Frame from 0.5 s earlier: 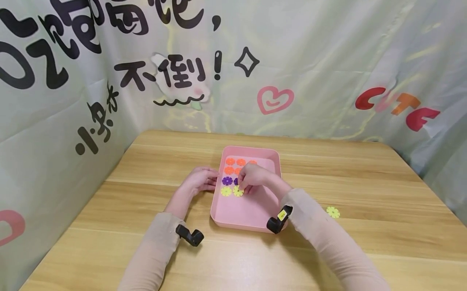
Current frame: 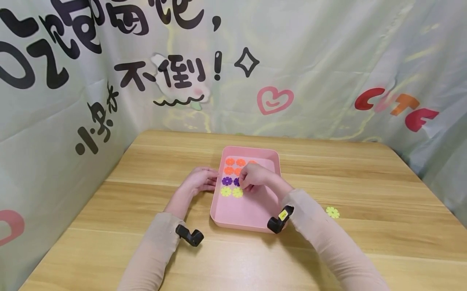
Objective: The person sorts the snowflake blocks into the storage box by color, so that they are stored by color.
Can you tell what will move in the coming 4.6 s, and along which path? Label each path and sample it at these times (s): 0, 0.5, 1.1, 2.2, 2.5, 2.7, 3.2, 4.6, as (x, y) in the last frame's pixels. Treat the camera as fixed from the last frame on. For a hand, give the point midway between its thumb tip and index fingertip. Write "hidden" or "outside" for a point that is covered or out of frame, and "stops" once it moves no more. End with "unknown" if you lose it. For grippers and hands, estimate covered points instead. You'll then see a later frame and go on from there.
yellow snowflake block: (333, 212) (333, 212) (333, 212) (333, 211) (334, 211) (330, 209) (309, 191) (251, 185)
right hand: (244, 187) (258, 176) (311, 178) (336, 213) (337, 213) (335, 210) (314, 190) (257, 182)

